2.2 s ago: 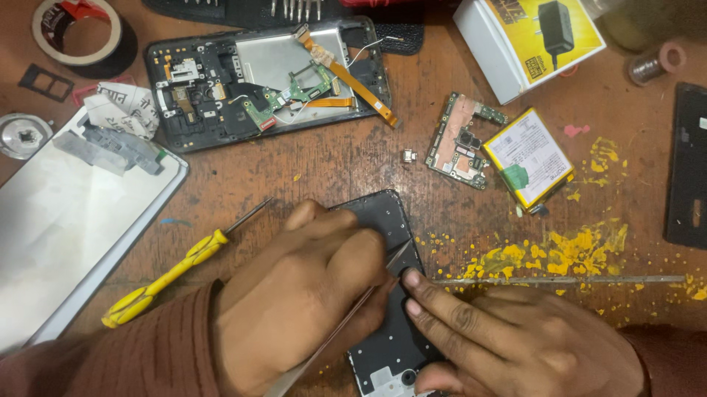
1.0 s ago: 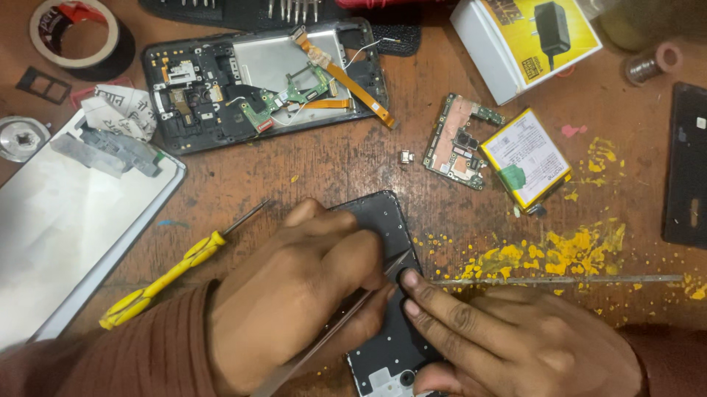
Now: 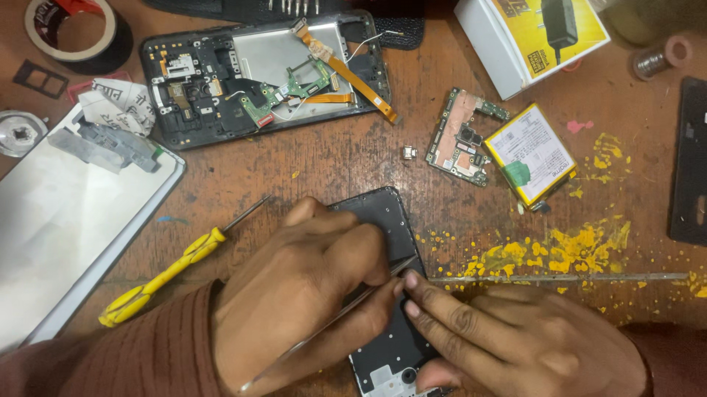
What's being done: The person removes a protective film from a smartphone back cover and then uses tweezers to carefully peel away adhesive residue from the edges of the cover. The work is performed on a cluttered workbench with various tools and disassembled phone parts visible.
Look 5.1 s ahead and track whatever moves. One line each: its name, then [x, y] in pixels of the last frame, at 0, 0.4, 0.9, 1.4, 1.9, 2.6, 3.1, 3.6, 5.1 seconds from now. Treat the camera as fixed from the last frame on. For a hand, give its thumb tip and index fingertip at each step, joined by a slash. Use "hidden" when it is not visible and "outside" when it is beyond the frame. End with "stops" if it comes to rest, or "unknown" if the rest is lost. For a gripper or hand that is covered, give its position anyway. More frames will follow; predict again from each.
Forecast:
metal tweezers: [328, 324] [336, 326] [341, 334] [343, 332] [338, 326] [343, 323] [342, 324] [343, 326] [347, 320]
left hand: [387, 307]/[368, 295] [381, 303]/[372, 289] [374, 324]/[375, 300] [377, 307]/[380, 283] [381, 304]/[375, 288] [379, 312]/[380, 283] [381, 308]/[380, 283] [380, 303]/[374, 283] [381, 290]/[373, 275]
right hand: [439, 391]/[421, 313] [433, 380]/[420, 306] stops

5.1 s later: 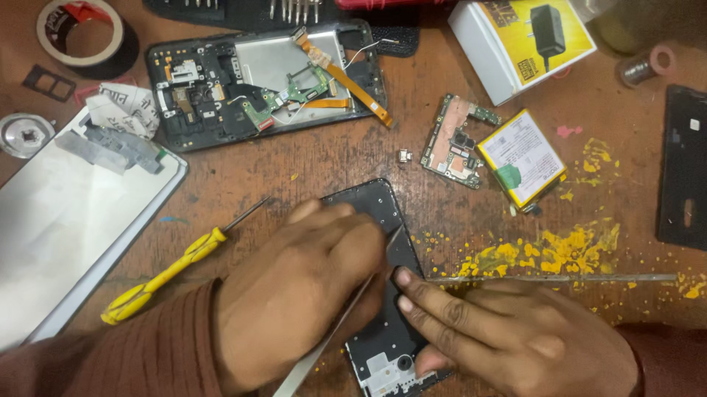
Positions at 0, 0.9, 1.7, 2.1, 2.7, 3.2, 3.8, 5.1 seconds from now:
metal tweezers: [342, 316] [342, 313] [344, 308] [345, 307] [345, 309] [345, 310] [344, 303] [332, 299]
left hand: [376, 288]/[368, 273] [370, 279]/[372, 253] [379, 282]/[369, 260] [380, 282]/[367, 263] [375, 280]/[373, 254] [373, 284]/[367, 263] [374, 273]/[370, 250] [376, 266]/[365, 239]
right hand: [432, 373]/[413, 301] [434, 372]/[414, 304] [436, 377]/[415, 311] [435, 376]/[413, 306] [435, 368]/[414, 303] [439, 375]/[413, 304] [429, 373]/[412, 306] [389, 367]/[422, 319]

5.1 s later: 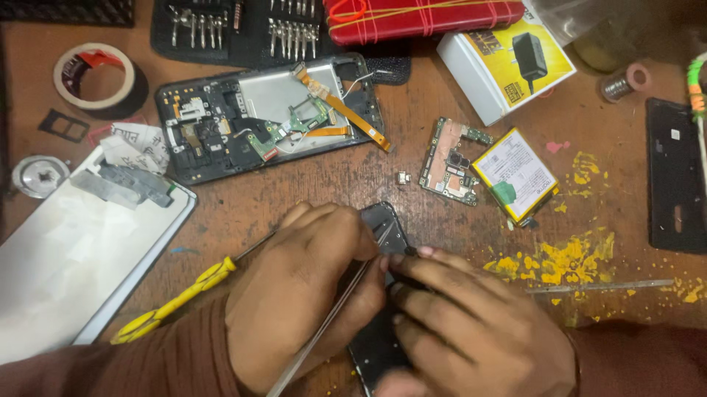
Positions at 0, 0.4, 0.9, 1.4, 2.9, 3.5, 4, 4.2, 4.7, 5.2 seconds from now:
metal tweezers: [334, 313] [349, 319] [348, 333] [343, 319] [329, 303] [332, 297] [317, 282] [313, 277] [318, 276] [318, 283]
black phone cover with white dots and silver patch: [378, 312] [386, 310] [386, 310] [385, 312] [388, 313] [393, 314] [396, 319] [402, 315] [399, 312] [397, 315]
left hand: [374, 279]/[361, 254] [385, 301]/[375, 285] [384, 319]/[363, 310] [376, 289]/[369, 269] [370, 264]/[357, 249] [370, 265]/[365, 250] [359, 265]/[351, 257] [353, 264]/[342, 254] [356, 258]/[339, 258] [353, 265]/[340, 258]
right hand: [394, 377]/[422, 327] [419, 260]/[439, 216] [434, 247]/[440, 233] [413, 302]/[422, 255] [401, 313]/[407, 254] [402, 312]/[407, 253] [397, 319]/[405, 250] [402, 315]/[406, 229] [399, 315]/[405, 229] [400, 312]/[405, 237]

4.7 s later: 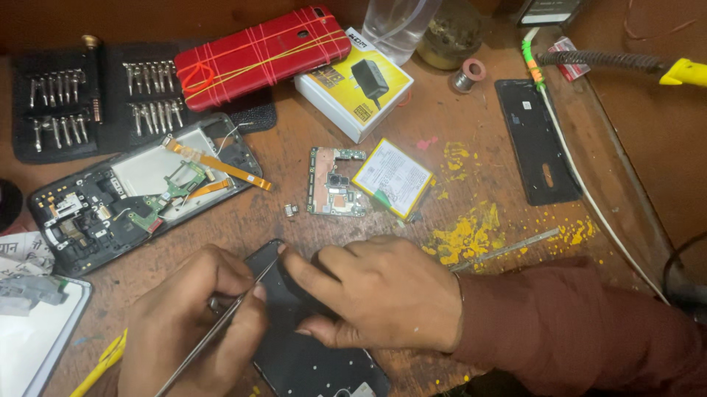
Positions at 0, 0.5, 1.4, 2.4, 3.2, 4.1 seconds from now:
metal tweezers: [218, 326] [225, 332] [244, 333] [243, 333] [243, 331] [235, 330]
left hand: [256, 296]/[237, 301] [260, 303]/[243, 300] [269, 312]/[253, 293] [267, 302]/[253, 294] [266, 302]/[253, 291] [263, 305]/[247, 299]
right hand: [307, 337]/[289, 255] [308, 333]/[291, 262] [317, 318]/[316, 288] outside [596, 7]/outside [504, 67]/[524, 48]

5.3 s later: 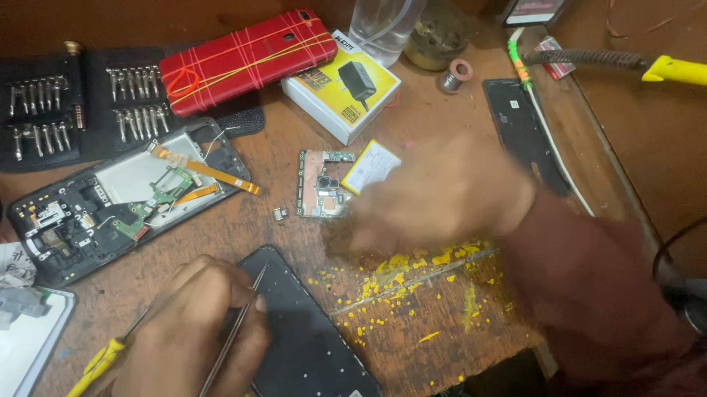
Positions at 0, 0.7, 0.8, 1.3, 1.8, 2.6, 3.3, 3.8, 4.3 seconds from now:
metal tweezers: [230, 339] [231, 336] [231, 335] [213, 357] [226, 369] [227, 370] [240, 365] [240, 389] [239, 381]
black phone cover with white dots and silver patch: [289, 341] [289, 341] [289, 341] [289, 341] [288, 345] [286, 350] [293, 354] [294, 369] [294, 369]
left hand: [254, 316]/[240, 306] [256, 312]/[239, 306] [256, 310]/[239, 305] [251, 322]/[236, 312] [262, 333]/[248, 321] [263, 348]/[252, 325] [267, 338]/[255, 313] [270, 339]/[250, 328] [273, 331]/[251, 322]
right hand: [364, 231]/[366, 205] [517, 29]/[543, 1] [519, 32]/outside [423, 104]/[431, 88] [348, 355]/[301, 263] [346, 355]/[313, 278] [342, 390]/[285, 253] [386, 214]/[400, 190] [544, 23]/outside

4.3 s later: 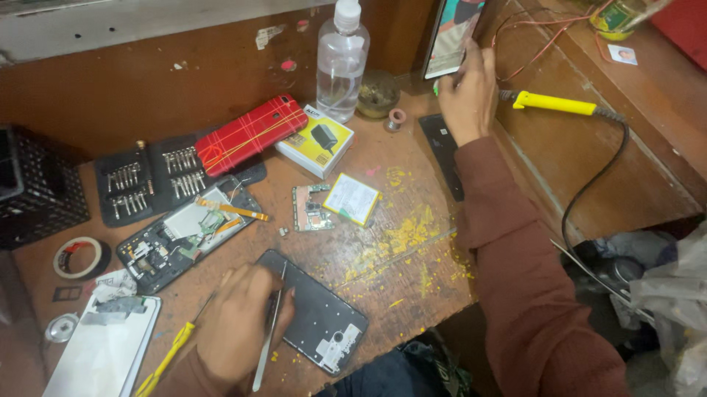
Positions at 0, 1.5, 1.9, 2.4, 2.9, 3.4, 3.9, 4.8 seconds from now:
metal tweezers: [271, 325] [267, 323] [266, 325] [266, 325] [254, 326] [260, 324] [255, 327] [257, 321]
right hand: [450, 75]/[467, 40] [325, 224]/[326, 213] [424, 63]/[470, 26] [396, 97]/[406, 80] [328, 306]/[285, 252] [331, 322]/[277, 251] [333, 317]/[281, 244] [344, 311]/[282, 244]

